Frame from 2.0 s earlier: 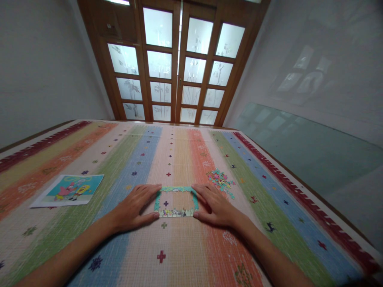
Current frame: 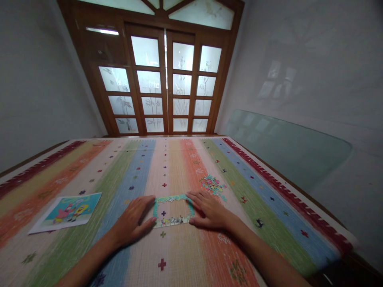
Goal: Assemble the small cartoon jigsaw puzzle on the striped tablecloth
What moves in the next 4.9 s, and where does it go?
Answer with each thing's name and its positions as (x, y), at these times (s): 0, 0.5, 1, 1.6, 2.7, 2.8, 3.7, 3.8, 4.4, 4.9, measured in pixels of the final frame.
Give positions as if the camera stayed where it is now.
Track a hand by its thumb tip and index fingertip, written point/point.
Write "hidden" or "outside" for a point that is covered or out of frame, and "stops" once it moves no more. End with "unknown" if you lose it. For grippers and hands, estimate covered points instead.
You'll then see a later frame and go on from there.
small multicolored jigsaw piece: hidden hidden hidden hidden (204, 180) (204, 180) (199, 180) (197, 182) (172, 211) (171, 216)
left hand: (153, 218)/(156, 200) (155, 227)/(158, 199) stops
right hand: (190, 224)/(185, 197) (190, 226)/(185, 197) (192, 210)/(187, 196) (204, 185)/(205, 178) (204, 181)/(203, 180) (204, 181)/(204, 181) (200, 179)/(198, 178) (198, 182)/(195, 182) (175, 212)/(172, 212) (174, 215)/(171, 216)

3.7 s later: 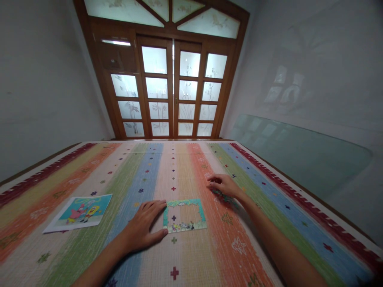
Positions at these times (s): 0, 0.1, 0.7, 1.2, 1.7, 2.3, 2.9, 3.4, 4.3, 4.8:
small multicolored jigsaw piece: (208, 184) (206, 186) (181, 215) (180, 221) stops
left hand: (164, 230)/(168, 206) (164, 230)/(168, 206) (164, 230)/(168, 208) (165, 229)/(167, 207) (165, 229)/(168, 207) (166, 229)/(168, 206) (169, 226)/(170, 205) (171, 223)/(171, 202) (169, 217)/(171, 200) (168, 216)/(170, 200)
right hand: (210, 184)/(207, 182) (207, 186)/(205, 187) (185, 217)/(182, 216) (183, 220)/(181, 221) (184, 219)/(179, 221) (185, 219)/(180, 222) (183, 219)/(181, 221) (201, 199)/(194, 200) (221, 179)/(217, 178) (219, 178)/(220, 179)

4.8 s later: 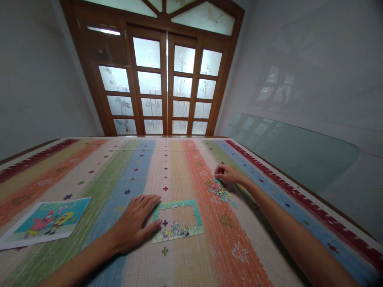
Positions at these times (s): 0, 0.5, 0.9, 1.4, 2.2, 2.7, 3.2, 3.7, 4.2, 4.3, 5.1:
small turquoise jigsaw piece: (215, 176) (178, 205) (177, 207) (176, 207) (177, 210) (177, 211) hidden hidden hidden hidden (178, 208)
left hand: (159, 221)/(162, 203) (160, 227)/(165, 208) stops
right hand: (216, 176)/(217, 177) (181, 206)/(177, 205) (180, 210)/(178, 208) (179, 212)/(176, 209) (178, 214)/(175, 215) (180, 218)/(175, 214) (180, 216)/(177, 212) (179, 216)/(179, 217) (180, 216)/(177, 214) (180, 216)/(177, 212) (182, 217)/(176, 201)

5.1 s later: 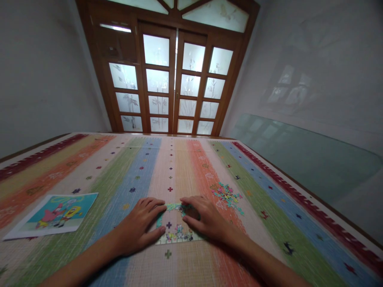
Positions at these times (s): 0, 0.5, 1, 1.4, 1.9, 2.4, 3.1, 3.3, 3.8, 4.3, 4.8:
small pale blue jigsaw piece: hidden hidden hidden hidden (235, 205) (234, 205) (230, 202) (217, 203) (177, 210) stops
right hand: (186, 219)/(180, 203) (185, 218)/(179, 205) (184, 217)/(179, 209) (186, 217)/(178, 211) (236, 205)/(235, 205) (235, 208)/(237, 208) (231, 203)/(237, 205) (219, 202)/(218, 204) (181, 212)/(175, 217) (185, 223)/(179, 218) (181, 228)/(178, 221)

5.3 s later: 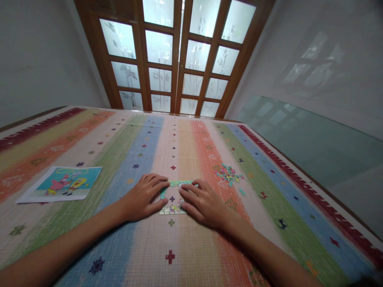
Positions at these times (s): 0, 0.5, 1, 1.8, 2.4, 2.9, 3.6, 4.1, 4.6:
right hand: (181, 205)/(178, 197) (181, 207)/(177, 196) (224, 170)/(219, 170) (230, 175)/(231, 170) (235, 187)/(234, 171) (234, 173)/(233, 168) (235, 182)/(234, 172) (238, 179)/(237, 172) (238, 177)/(230, 174)

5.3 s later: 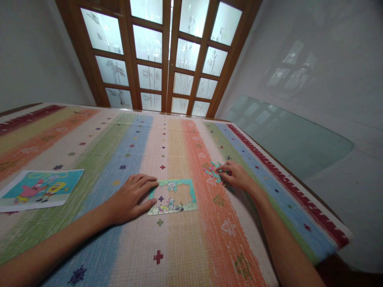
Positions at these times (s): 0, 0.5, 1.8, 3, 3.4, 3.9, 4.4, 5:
small pink patterned jigsaw piece: (217, 171) (217, 173) (171, 193) stops
right hand: (221, 174)/(215, 173) (219, 174)/(214, 174) (174, 194)/(172, 195) (174, 197)/(169, 200) (174, 196)/(169, 198) (171, 198)/(167, 198) stops

